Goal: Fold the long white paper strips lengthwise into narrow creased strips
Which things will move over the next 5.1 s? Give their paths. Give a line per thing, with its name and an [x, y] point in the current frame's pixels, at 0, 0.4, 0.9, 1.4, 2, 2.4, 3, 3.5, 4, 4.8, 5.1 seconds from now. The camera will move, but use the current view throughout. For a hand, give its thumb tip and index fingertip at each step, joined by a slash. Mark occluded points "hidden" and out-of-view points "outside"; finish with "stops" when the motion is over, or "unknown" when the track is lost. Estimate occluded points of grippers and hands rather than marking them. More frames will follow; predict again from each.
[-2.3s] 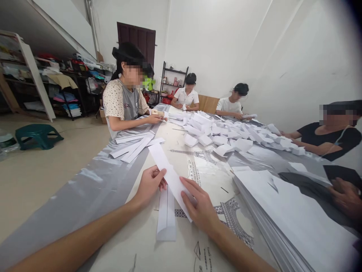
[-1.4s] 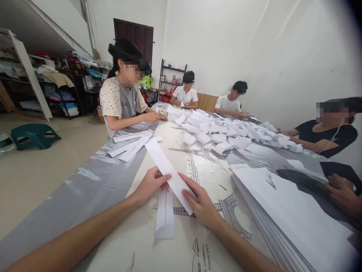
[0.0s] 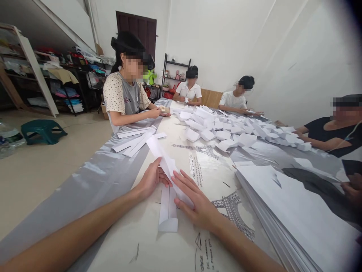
long white folded paper strip: [170, 170] [169, 173] [171, 177] [179, 178] [181, 180] [186, 192] [193, 206] [192, 208] [192, 209] [193, 210] [197, 216]
left hand: [163, 157]/[174, 171] [166, 161]/[167, 164] [170, 162]/[168, 161] [175, 165]/[176, 164] [176, 166]/[172, 178] [181, 176]/[173, 189] [178, 170]/[178, 173] [173, 165]/[173, 162] [173, 166]/[171, 165] [174, 166]/[171, 172] [178, 171]/[175, 177]
right hand: [178, 201]/[174, 176] [179, 200]/[172, 178] [179, 201]/[168, 181] [184, 189]/[178, 180] [181, 199]/[179, 196] [182, 192]/[179, 196] [182, 191]/[181, 197] [181, 194]/[184, 201] [180, 197]/[181, 202] [181, 193]/[184, 202] [182, 190]/[183, 198]

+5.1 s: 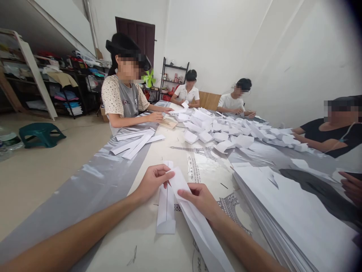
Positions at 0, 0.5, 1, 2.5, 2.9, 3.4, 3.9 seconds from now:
long white folded paper strip: [195, 217] [195, 224] [196, 224] [187, 201] [184, 197] [181, 192] [177, 184]
left hand: [176, 172]/[174, 179] [179, 179]/[173, 186] [176, 183]/[166, 190] [176, 177]/[162, 192] [178, 180]/[164, 195] [178, 181]/[165, 194] [179, 181]/[168, 197]

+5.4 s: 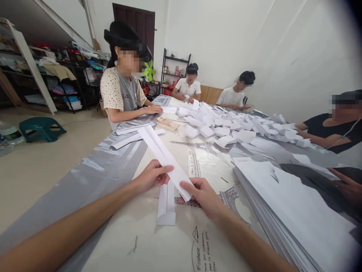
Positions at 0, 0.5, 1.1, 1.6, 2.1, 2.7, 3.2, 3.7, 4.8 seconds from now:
long white folded paper strip: [166, 162] [166, 159] [164, 158] [165, 157] [164, 158] [163, 158] [175, 159] [175, 161] [156, 162]
left hand: [174, 168]/[167, 182] [172, 164]/[168, 180] [175, 167]/[171, 177] [177, 170]/[172, 181] [180, 177]/[173, 184] [177, 172]/[169, 181] [148, 145]/[143, 150] [155, 155]/[156, 145] [176, 172]/[169, 185]
right hand: [181, 182]/[182, 196] [183, 179]/[180, 191] [185, 179]/[180, 190] [183, 183]/[182, 192] [182, 180]/[180, 193] [184, 180]/[182, 192] [201, 172]/[196, 174] [202, 173]/[196, 174] [184, 180]/[181, 182]

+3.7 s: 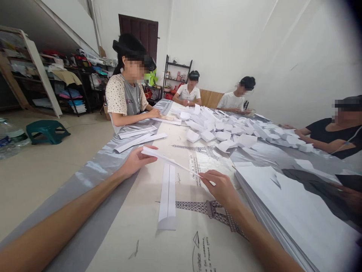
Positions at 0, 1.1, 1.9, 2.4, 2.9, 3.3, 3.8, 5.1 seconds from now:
long white folded paper strip: [176, 164] [158, 166] [161, 164] [168, 169] [173, 172] [174, 174] [176, 175] [187, 168]
left hand: [157, 159]/[158, 148] [178, 175]/[170, 189] [175, 172]/[171, 182] [176, 175]/[168, 186] [178, 180]/[168, 190] [180, 187]/[169, 194] [172, 165]/[161, 176] [150, 147]/[151, 148]
right hand: [203, 176]/[198, 178] [186, 184]/[182, 186] [189, 181]/[185, 192] [184, 189]/[188, 201] [182, 189]/[185, 198] [181, 188]/[183, 196] [182, 189]/[184, 196] [199, 180]/[204, 188]

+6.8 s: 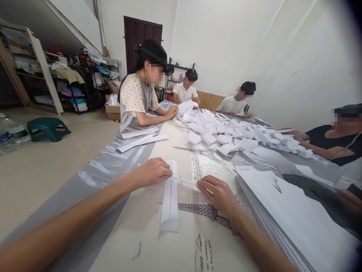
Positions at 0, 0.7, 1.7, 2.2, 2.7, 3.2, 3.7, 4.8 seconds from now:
long white folded paper strip: [181, 180] [176, 188] [176, 186] [173, 184] [174, 182] [173, 184] stops
left hand: [171, 174]/[166, 181] [175, 191]/[168, 192] [176, 183]/[175, 184] [177, 188]/[182, 190] [175, 190]/[182, 193] [171, 194]/[180, 190] [146, 191]/[161, 185] [164, 206]/[168, 187]
right hand: [200, 185]/[197, 190] [196, 194]/[194, 199] [200, 189]/[199, 191] [203, 185]/[205, 191] [201, 187]/[196, 188] [181, 216]/[182, 187] [181, 213]/[180, 189] [180, 203]/[172, 188]

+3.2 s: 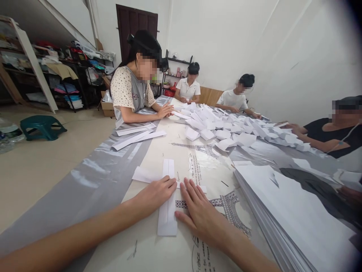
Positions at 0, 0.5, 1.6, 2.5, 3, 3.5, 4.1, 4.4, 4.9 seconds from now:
long white folded paper strip: [170, 181] [169, 183] [168, 184] [169, 185] [169, 185] [170, 184] [176, 186] [177, 184] [181, 195]
left hand: [168, 191]/[177, 187] [142, 188]/[157, 182] [160, 203]/[164, 184] [150, 199]/[150, 183] [147, 199]/[151, 183] [142, 193]/[148, 184] [144, 185]/[147, 180] [151, 192]/[149, 194] [156, 205]/[147, 214]
right hand: [177, 213]/[179, 184] [177, 210]/[177, 186] [176, 200]/[168, 185] [179, 200]/[174, 190] [194, 199]/[188, 191] [200, 192]/[197, 191] [204, 188]/[203, 191] [214, 178]/[212, 185] [221, 175]/[217, 175]

